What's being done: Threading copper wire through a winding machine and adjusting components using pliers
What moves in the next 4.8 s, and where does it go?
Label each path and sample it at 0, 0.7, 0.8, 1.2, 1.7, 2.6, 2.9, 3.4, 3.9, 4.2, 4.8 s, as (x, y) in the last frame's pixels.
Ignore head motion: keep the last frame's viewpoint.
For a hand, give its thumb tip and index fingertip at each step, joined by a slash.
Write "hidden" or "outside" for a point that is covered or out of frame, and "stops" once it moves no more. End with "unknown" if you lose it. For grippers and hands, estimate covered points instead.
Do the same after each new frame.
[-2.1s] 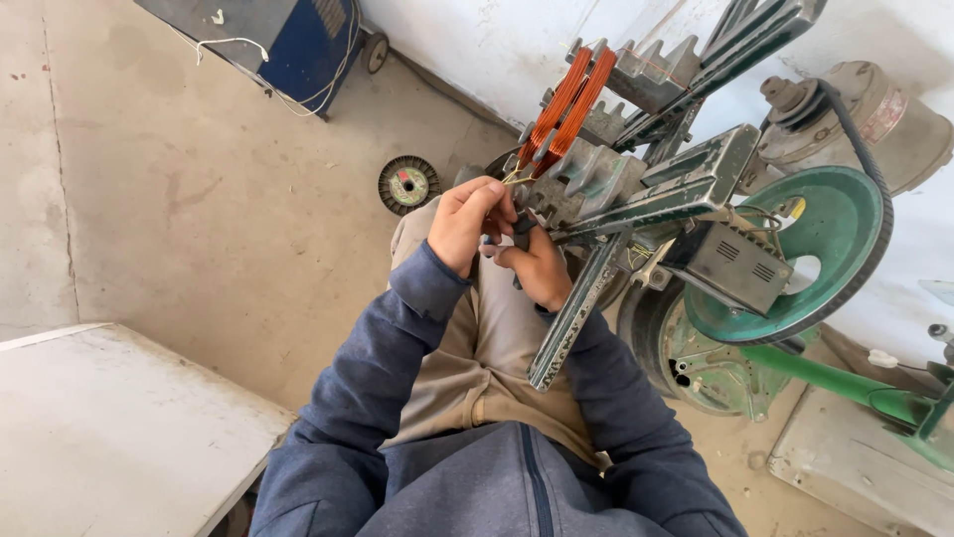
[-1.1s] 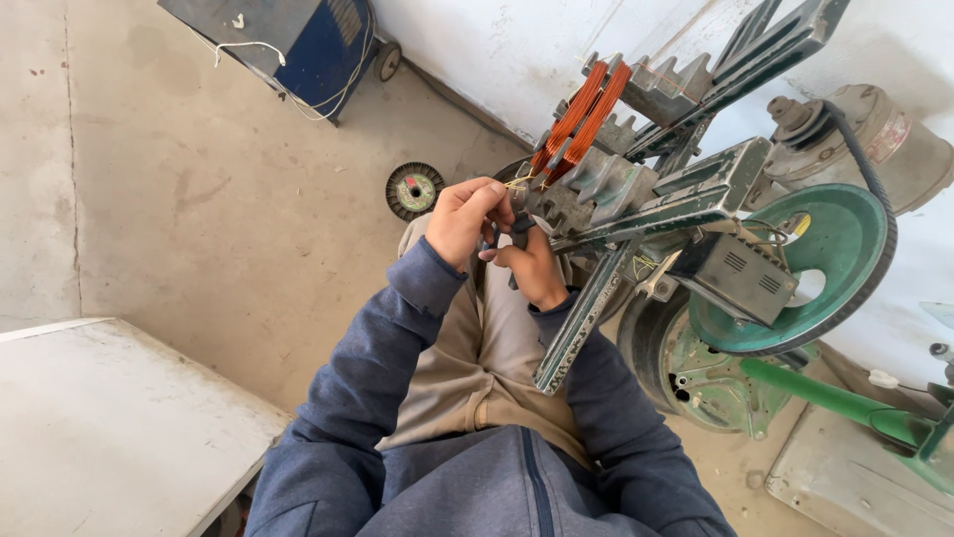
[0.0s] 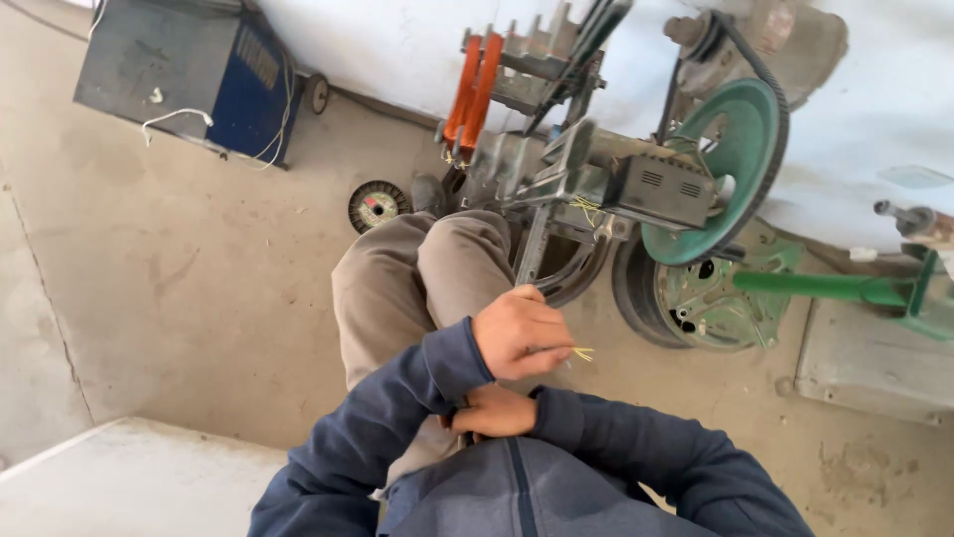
dark-handled cutting pliers: (459, 418) (478, 404) (494, 408) (510, 412) (503, 403) (545, 288) (548, 284) (553, 291) (552, 290) (553, 290) (534, 321)
metal winding frame with copper coils: (534, 127) (518, 149) (516, 144) (503, 137) (503, 137) (543, 123) (540, 125) stops
short yellow tie wire: (581, 354) (624, 281) hidden hidden hidden hidden hidden hidden hidden hidden hidden
short yellow tie wire: hidden hidden hidden hidden hidden hidden hidden (447, 172) (441, 163) (431, 157) (417, 152)
left hand: (569, 350)/(564, 353) (612, 288)/(611, 287) (605, 241)/(606, 235) (590, 229)/(596, 209) (529, 256)/(534, 246) (454, 175)/(443, 152) (450, 165)/(444, 151) (442, 160)/(432, 153) (438, 175)/(435, 168) (436, 170)/(432, 164) (463, 177)/(451, 161)
right hand: (454, 428)/(446, 427) (453, 397)/(446, 394) (457, 392)/(450, 389) (476, 394)/(464, 390) (517, 436)/(501, 426) (523, 289)/(525, 283) (530, 302)/(518, 271) (534, 315)/(512, 277) (531, 311)/(510, 274) (533, 315)/(512, 276) (516, 301)/(500, 274)

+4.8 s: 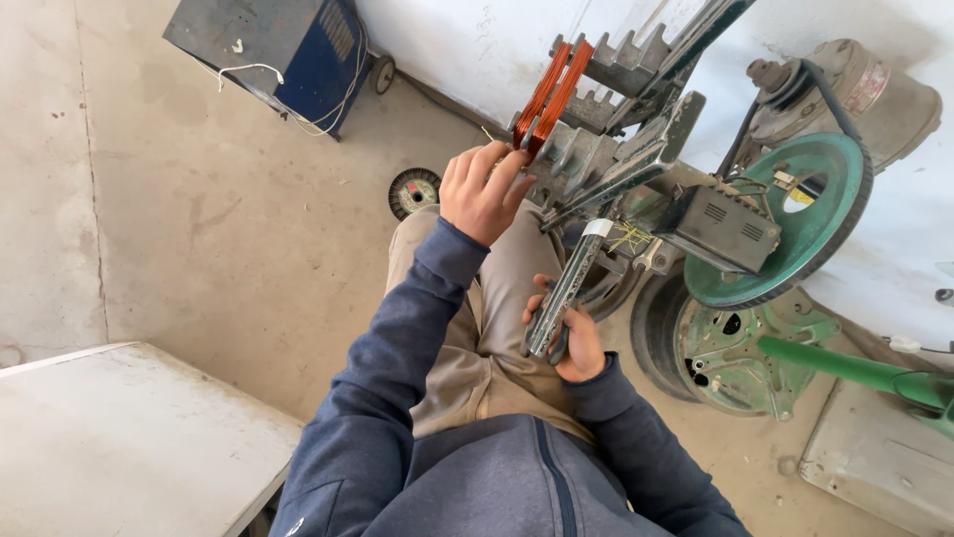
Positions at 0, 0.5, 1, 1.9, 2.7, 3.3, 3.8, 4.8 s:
dark-handled cutting pliers: (562, 331) (564, 330) (562, 332) (554, 314) (532, 297) (524, 209) (518, 207) (510, 201)
short yellow tie wire: (490, 139) (500, 150) (517, 161) (505, 168) (517, 163) (512, 163) (504, 161) (499, 160)
left hand: (530, 173)/(522, 154) (513, 167)/(507, 162) (515, 166)/(506, 167) (512, 172)/(517, 172) (511, 160)/(508, 186) (504, 170)/(506, 191) (503, 168)/(506, 186) (489, 165)/(488, 189)
right hand: (549, 308)/(538, 278) (550, 303)/(538, 276) (550, 302)/(538, 277) (544, 299)/(534, 276) (520, 314)/(508, 286) (504, 230)/(499, 196) (504, 227)/(503, 185) (487, 221)/(478, 200)

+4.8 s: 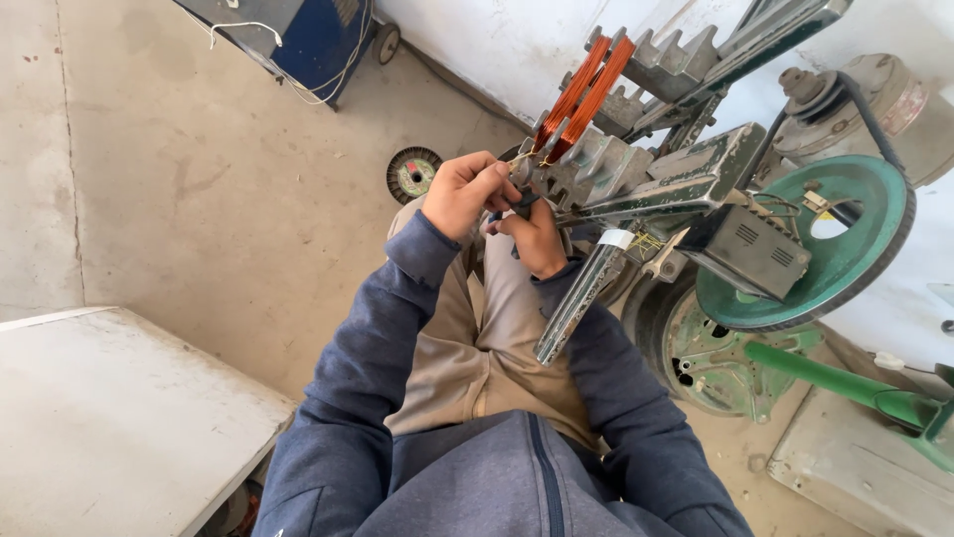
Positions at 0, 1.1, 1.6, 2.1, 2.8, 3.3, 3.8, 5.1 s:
dark-handled cutting pliers: (523, 201) (592, 362) (620, 411) (805, 287) hidden hidden hidden hidden
metal winding frame with copper coils: (638, 143) (638, 143) (609, 145) (620, 127) (654, 150) (650, 147) (634, 182) (647, 102)
thin copper wire strand: hidden hidden hidden hidden hidden (537, 318) (517, 365) hidden
left hand: (506, 164)/(504, 189) (563, 299)/(555, 298) (657, 252)/(654, 242) (571, 323)/(581, 313) (555, 259)/(556, 254) (545, 341)/(528, 355) (493, 321)/(525, 325) (559, 112)/(571, 118)
right hand: (498, 221)/(490, 197) (570, 391)/(563, 327) (607, 453)/(579, 377) (777, 281)/(814, 264) (680, 365)/(687, 352) (542, 307)/(543, 317) (520, 396)/(516, 389) (660, 147)/(672, 166)

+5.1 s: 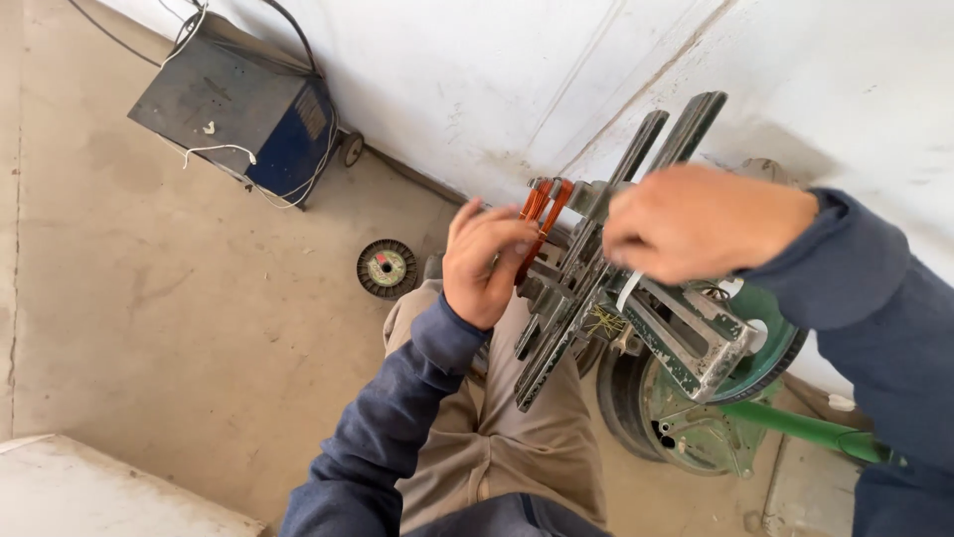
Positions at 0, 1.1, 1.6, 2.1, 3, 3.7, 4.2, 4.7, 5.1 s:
metal winding frame with copper coils: (593, 246) (517, 328) (517, 328) (517, 328) (517, 328) (517, 328) (607, 294) (640, 295) (630, 278)
left hand: (522, 238)/(532, 241) (528, 244)/(530, 213) (529, 247)/(520, 202) (532, 234)/(531, 227) (536, 242)/(537, 238) (550, 238)/(551, 220) (539, 248)/(547, 230) (540, 243)/(536, 238) (540, 232)/(527, 240)
right hand: (607, 259)/(619, 270) (570, 224)/(576, 220) (563, 236)/(517, 215) (546, 223)/(543, 217) (545, 239)/(543, 240) unknown

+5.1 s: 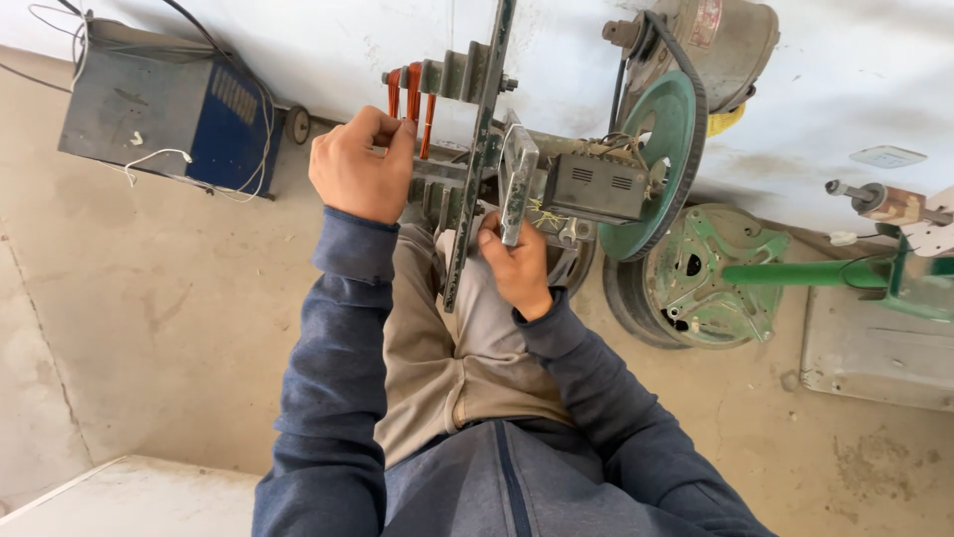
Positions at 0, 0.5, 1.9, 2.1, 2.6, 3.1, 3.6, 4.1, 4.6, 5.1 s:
thin copper wire strand: hidden hidden (335, 238) (290, 219) (336, 246) (344, 108) (371, 188) (359, 164) (377, 155) (389, 168)
left hand: (410, 128)/(397, 139) (376, 133)/(416, 149) (287, 266)/(297, 266) (254, 240)/(258, 230) (324, 277)/(327, 277) (305, 58)/(307, 53) (355, 192)/(365, 184) (345, 172)/(340, 175) (361, 158)/(368, 141) (378, 161)/(382, 164)
right hand: (479, 229)/(481, 233) (525, 201)/(509, 209) (490, 275)/(489, 279) stops

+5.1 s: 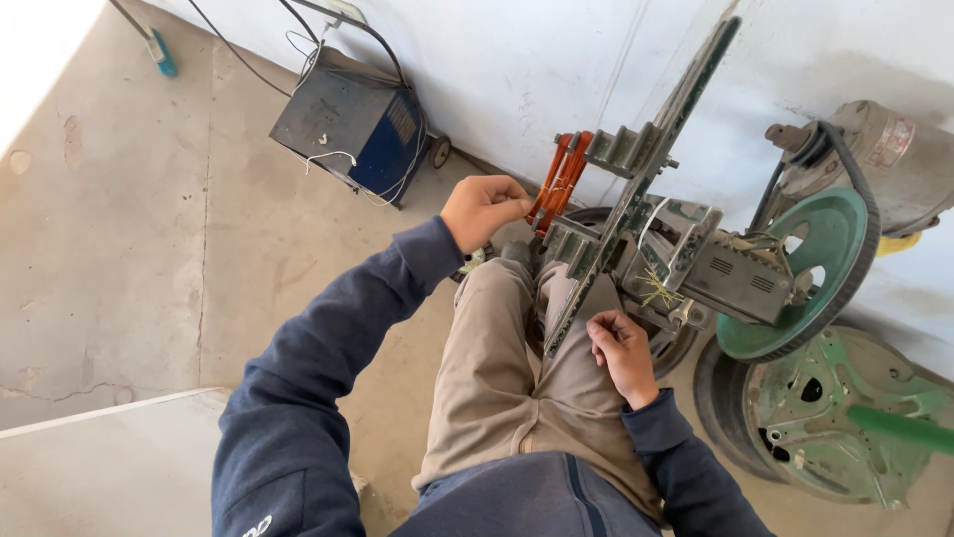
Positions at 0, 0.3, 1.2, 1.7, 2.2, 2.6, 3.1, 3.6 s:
steel open-end wrench: hidden hidden (688, 310) (686, 337) (621, 381) (661, 278) (635, 297) (639, 289)
left hand: (526, 204)/(528, 207) (530, 205)/(527, 209) (538, 203)/(522, 204) (522, 209)/(515, 206) (531, 213)/(522, 200) (569, 304)/(549, 265) (590, 288)/(595, 293) (577, 292)/(593, 291)
right hand: (591, 324)/(589, 327) (590, 326)/(588, 327) (692, 313)/(673, 316) (675, 366)/(663, 367) (623, 402)/(609, 391) (653, 298)/(632, 286) (633, 316)/(625, 295) (608, 323)/(640, 293)

